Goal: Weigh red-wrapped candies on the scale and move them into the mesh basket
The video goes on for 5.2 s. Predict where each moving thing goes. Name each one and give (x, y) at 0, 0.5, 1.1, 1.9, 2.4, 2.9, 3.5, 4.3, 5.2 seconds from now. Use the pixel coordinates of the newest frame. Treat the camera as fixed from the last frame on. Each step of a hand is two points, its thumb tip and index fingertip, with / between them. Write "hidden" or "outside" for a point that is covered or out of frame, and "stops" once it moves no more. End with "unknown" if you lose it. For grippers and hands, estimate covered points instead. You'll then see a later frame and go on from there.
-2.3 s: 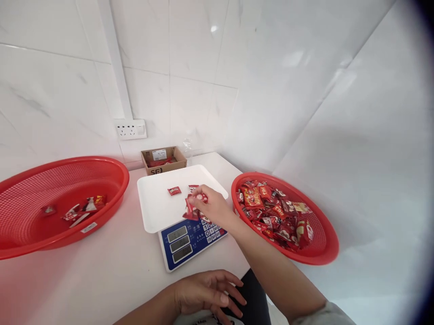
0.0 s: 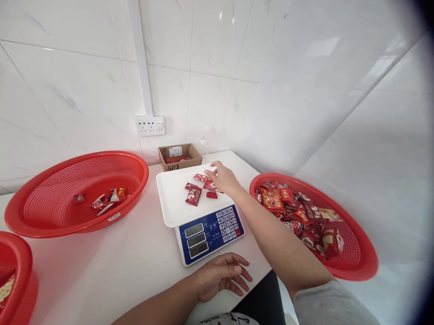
small shiny red and white candy: hidden hidden hidden hidden hidden hidden hidden (283, 206) (264, 187)
right hand: (207, 170)/(210, 167) (207, 186)/(205, 179) (190, 212)/(187, 199) (184, 199)/(184, 187) (290, 219)/(282, 218) (300, 252)/(295, 231) unknown

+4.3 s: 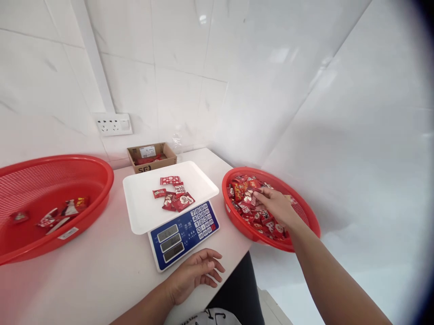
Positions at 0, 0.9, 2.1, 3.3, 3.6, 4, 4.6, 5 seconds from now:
large red and gold snack packet: (239, 190) (239, 190) (237, 190) (185, 189) (185, 189) (188, 189) (194, 185) (210, 271)
small shiny red and white candy: (249, 197) (232, 182) hidden hidden hidden hidden hidden hidden
left hand: (215, 262)/(220, 258) (215, 263)/(220, 258) (215, 262)/(219, 258) (223, 279)/(226, 270) (199, 213)/(202, 205) (193, 197)/(188, 180) (198, 190)/(191, 180) (207, 256)/(210, 264)
right hand: (252, 193)/(254, 198) (236, 180)/(232, 180) (240, 190)/(245, 193) (210, 239)/(209, 249) (209, 243)/(207, 251) (210, 246)/(207, 253) (211, 247)/(206, 252) (226, 279)/(206, 268)

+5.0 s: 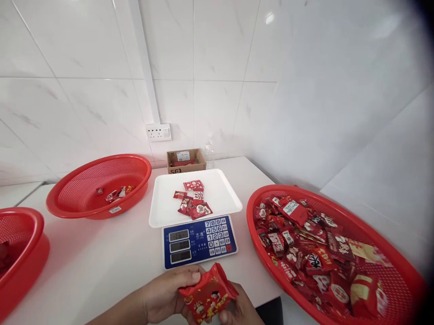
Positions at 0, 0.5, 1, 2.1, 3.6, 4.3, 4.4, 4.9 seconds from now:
large red and gold snack packet: (207, 294) (212, 299) (212, 285) stops
red candy with white polka dots: (193, 185) (193, 185) (193, 185) (197, 184) (192, 194) stops
red candy with white lettered label: (198, 195) (198, 195) (198, 195) (198, 195) (207, 190) stops
left hand: (202, 274)/(210, 286) (198, 274)/(209, 299) (181, 218)/(187, 218) (205, 211)/(202, 184) (195, 183)/(196, 176) (262, 226)/(262, 217) (273, 238)/(270, 234) (276, 259)/(273, 248)
right hand: (221, 314)/(208, 289) (215, 304)/(209, 291) (212, 289)/(207, 283) (212, 288)/(211, 277) (212, 286)/(212, 278) (213, 293)/(202, 278) (212, 294)/(203, 278) (211, 299)/(204, 281)

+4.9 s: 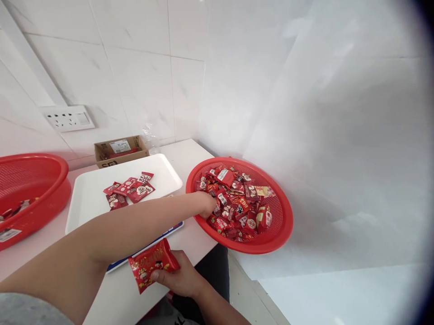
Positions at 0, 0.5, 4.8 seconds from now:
red candy with white polka dots: (126, 186) (126, 186) (144, 180)
left hand: (212, 220)/(211, 213) (214, 207)/(214, 203) (141, 191)/(156, 185)

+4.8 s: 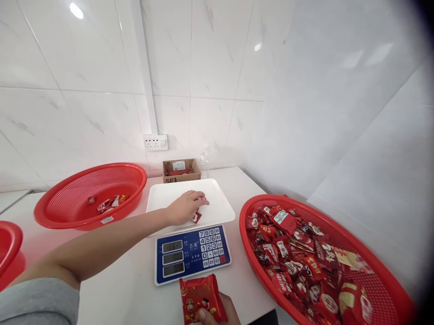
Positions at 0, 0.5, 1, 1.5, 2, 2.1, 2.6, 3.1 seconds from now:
large red and gold snack packet: hidden hidden outside (191, 314) (201, 302) (201, 303) (205, 299) (204, 298)
red candy with white polka dots: (202, 200) (200, 277) (205, 279) (210, 281) (215, 283) (216, 285) (220, 284) (216, 281)
left hand: (198, 210)/(210, 208) (196, 265)/(204, 263) (196, 303)/(200, 310) (189, 283)/(192, 281) (257, 253)/(264, 256) (269, 249)/(273, 249) (277, 242)/(275, 235) (227, 194)/(227, 193)

